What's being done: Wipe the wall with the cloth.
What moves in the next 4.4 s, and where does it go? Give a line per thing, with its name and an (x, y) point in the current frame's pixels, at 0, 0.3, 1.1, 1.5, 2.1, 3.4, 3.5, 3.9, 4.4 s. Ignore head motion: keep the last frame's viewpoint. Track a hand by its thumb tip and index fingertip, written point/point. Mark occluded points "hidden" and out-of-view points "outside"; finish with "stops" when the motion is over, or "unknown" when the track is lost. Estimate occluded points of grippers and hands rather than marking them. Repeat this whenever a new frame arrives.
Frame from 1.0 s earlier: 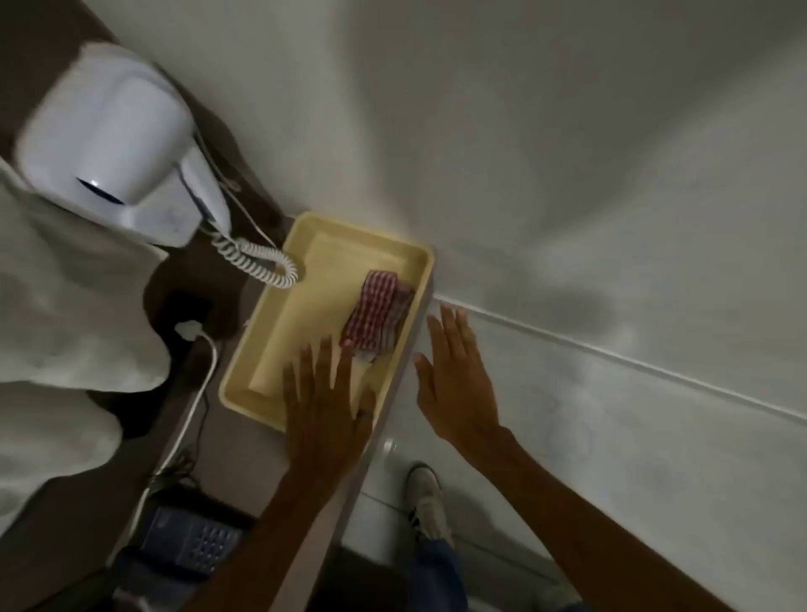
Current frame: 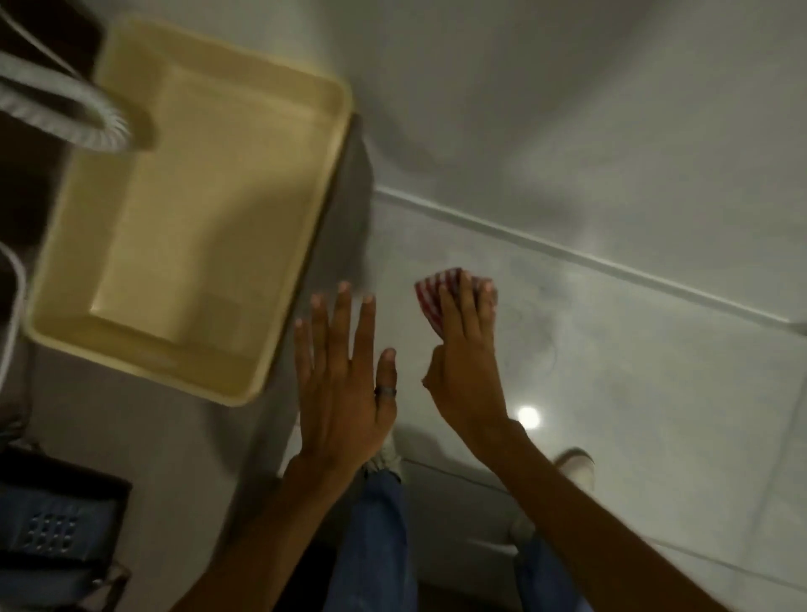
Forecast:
red and white checkered cloth: (454, 303) (544, 396) (560, 372) (570, 320) (552, 350) (511, 362) (525, 337) (499, 322) (510, 362)
left hand: (389, 347)/(359, 291) (475, 392)/(464, 353) (468, 335)/(459, 311) stops
right hand: (450, 346)/(455, 280) (530, 420)/(541, 375) (537, 371)/(556, 351) (555, 313)/(572, 293) (534, 346)/(546, 323) (497, 367)/(494, 343) (508, 335)/(515, 310) (480, 322)/(487, 295) (492, 366)/(493, 340)

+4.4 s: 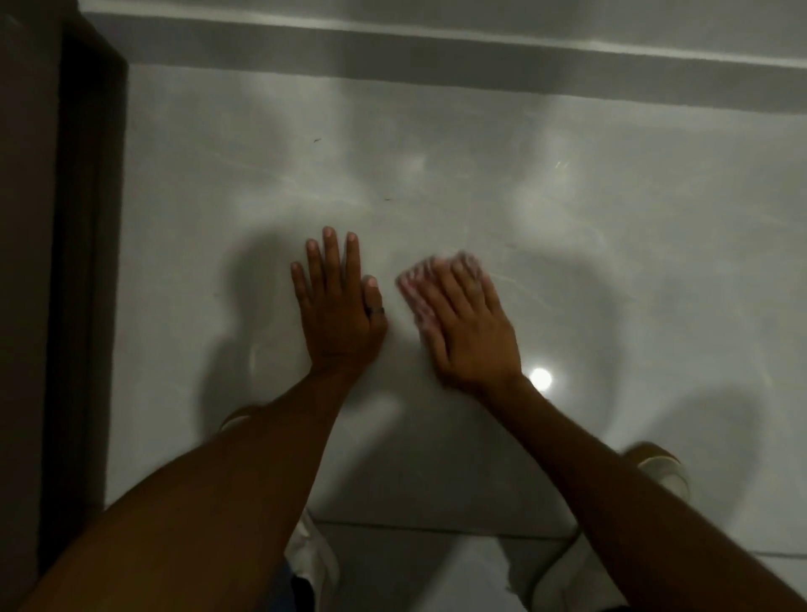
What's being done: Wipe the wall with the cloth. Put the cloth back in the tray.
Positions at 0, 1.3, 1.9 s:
red and white checkered cloth: (445, 298) (485, 242) hidden
right hand: (424, 318)/(413, 270) (478, 266)/(469, 215) unknown

